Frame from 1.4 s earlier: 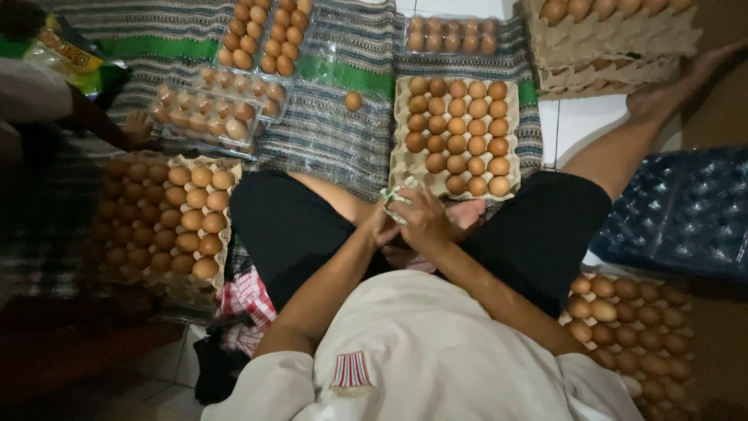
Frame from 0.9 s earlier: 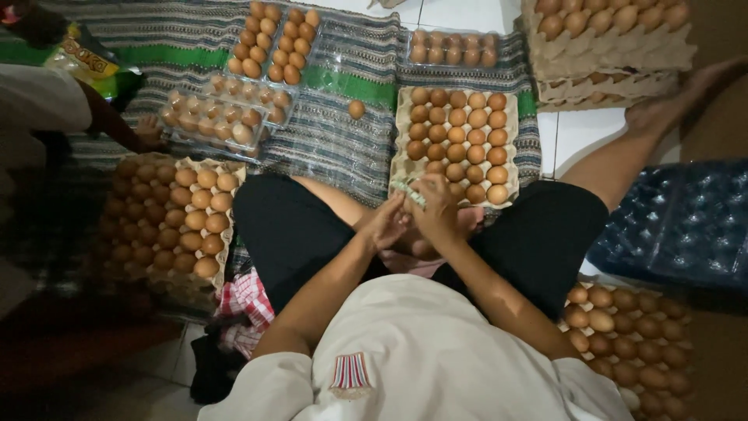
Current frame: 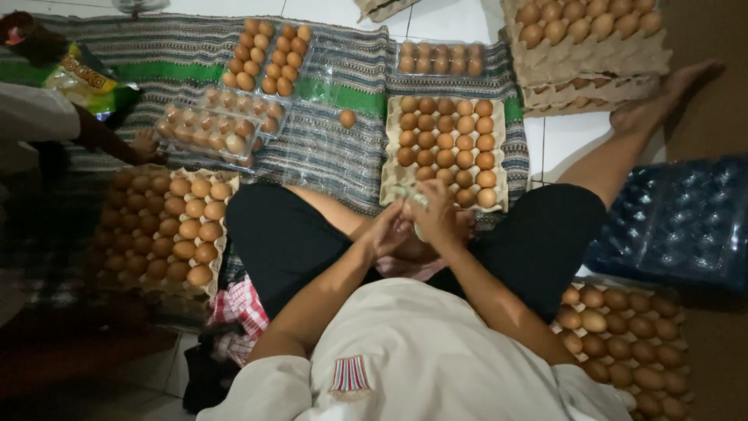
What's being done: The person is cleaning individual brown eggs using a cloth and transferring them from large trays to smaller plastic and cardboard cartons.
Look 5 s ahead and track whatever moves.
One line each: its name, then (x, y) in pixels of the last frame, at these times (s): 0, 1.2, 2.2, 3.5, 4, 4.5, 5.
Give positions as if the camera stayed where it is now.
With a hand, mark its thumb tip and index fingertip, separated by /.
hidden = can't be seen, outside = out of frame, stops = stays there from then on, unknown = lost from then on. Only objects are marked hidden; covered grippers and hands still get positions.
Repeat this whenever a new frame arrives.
green and white cloth: (410, 198) (412, 194) (409, 203) (409, 211) (409, 211) (404, 212) (408, 208)
left hand: (403, 199)/(406, 199) (403, 199)/(405, 199) (403, 203)/(403, 200) (403, 197)/(407, 209) (403, 205)/(409, 206) (405, 206)/(406, 205) (411, 235)/(408, 208)
right hand: (410, 204)/(414, 189) (414, 201)/(414, 192) (409, 211)/(410, 200) (405, 220)/(402, 211) (405, 216)/(401, 212) (403, 224)/(398, 217) (402, 222)/(402, 208)

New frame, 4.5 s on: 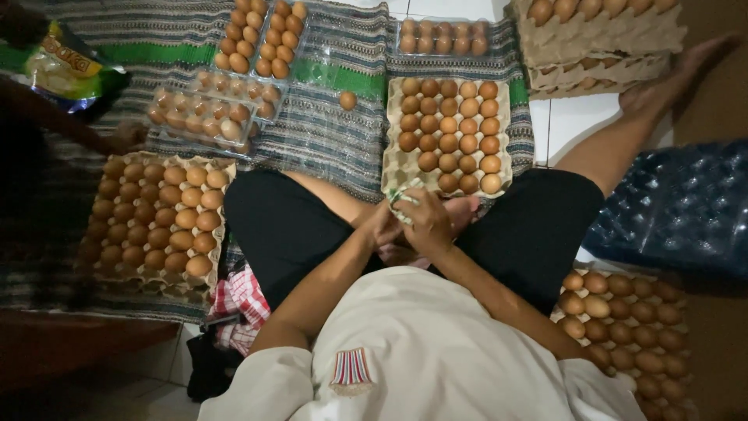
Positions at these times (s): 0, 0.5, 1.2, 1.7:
left hand: (401, 196)/(403, 195) (408, 226)/(405, 198) (400, 190)/(399, 193) (399, 190)/(405, 193)

